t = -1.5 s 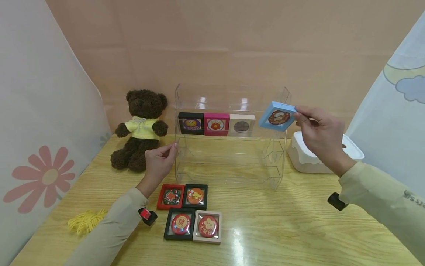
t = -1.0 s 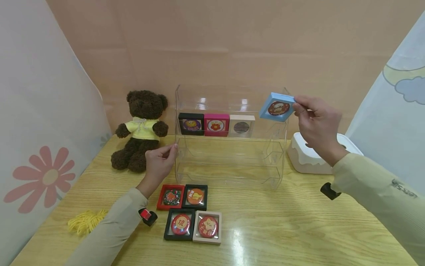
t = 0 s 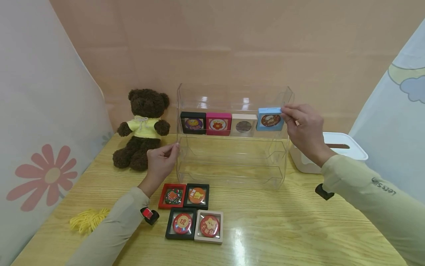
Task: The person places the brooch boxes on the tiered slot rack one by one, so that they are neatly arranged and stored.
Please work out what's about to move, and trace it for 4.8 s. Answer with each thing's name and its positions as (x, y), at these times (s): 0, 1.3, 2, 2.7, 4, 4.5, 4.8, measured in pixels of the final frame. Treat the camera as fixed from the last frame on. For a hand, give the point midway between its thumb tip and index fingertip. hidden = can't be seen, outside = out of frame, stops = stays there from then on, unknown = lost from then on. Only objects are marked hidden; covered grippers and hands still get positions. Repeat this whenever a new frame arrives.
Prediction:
right hand: (287, 110) (285, 118) (285, 119) (247, 166) (220, 225) (221, 228) (223, 229)

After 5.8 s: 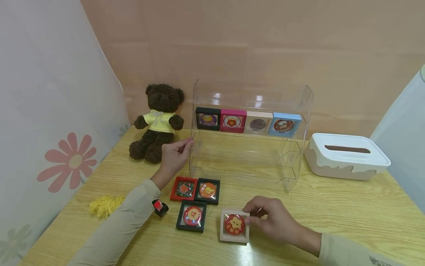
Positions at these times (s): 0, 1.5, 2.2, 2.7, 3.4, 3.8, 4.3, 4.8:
beige box with red star brooch: (234, 226) (250, 176) (245, 161) (235, 151) (222, 139) (214, 140) (207, 143) (205, 145)
right hand: (248, 222) (269, 176) (262, 163) (251, 151) (236, 137) (227, 137) (218, 140) (216, 143)

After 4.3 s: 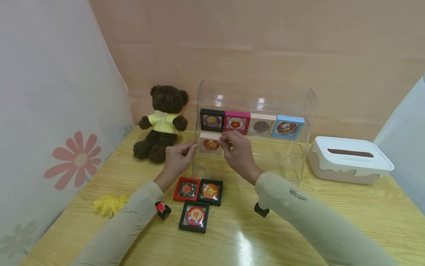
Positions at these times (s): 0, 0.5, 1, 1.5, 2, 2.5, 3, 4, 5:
right hand: (222, 141) (219, 144) (224, 146) (229, 185) (225, 194) (222, 193) (222, 194) (222, 196) (225, 188)

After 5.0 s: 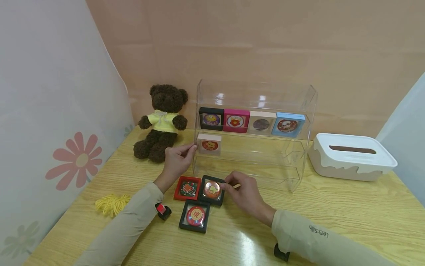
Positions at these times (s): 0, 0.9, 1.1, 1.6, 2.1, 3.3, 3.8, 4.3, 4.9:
black box with orange brooch: (212, 190) (219, 183) (222, 178) (226, 176) (237, 157) (238, 140) (234, 143) (233, 146) (233, 147)
right hand: (225, 187) (232, 181) (236, 178) (240, 175) (254, 156) (255, 138) (250, 141) (248, 144) (246, 145)

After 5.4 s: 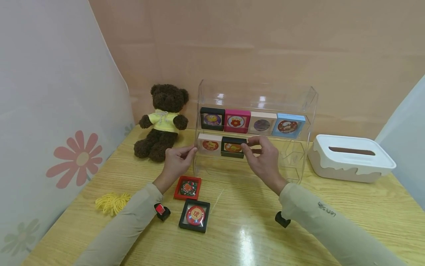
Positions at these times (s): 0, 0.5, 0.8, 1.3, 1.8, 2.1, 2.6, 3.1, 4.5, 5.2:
black box with red brooch: (195, 216) (195, 216) (195, 216) (195, 216) (195, 216) (195, 215) (197, 215) (199, 219) (217, 217) (236, 203)
right hand: (249, 144) (241, 157) (228, 176) (215, 205) (209, 216) (206, 215) (206, 218) (209, 223) (230, 214) (252, 202)

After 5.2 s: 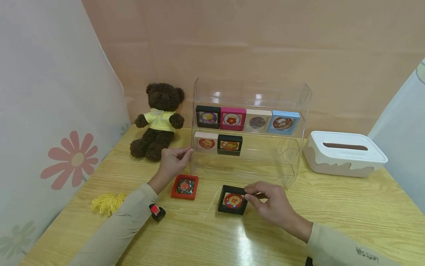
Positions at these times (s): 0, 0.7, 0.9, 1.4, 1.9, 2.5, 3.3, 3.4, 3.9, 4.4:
black box with red brooch: (233, 200) (252, 168) (255, 164) (262, 149) (262, 140) (259, 142) (255, 146) stops
right hand: (249, 199) (270, 169) (274, 164) (283, 147) (282, 137) (277, 138) (270, 142) (270, 142) (270, 143) (275, 140)

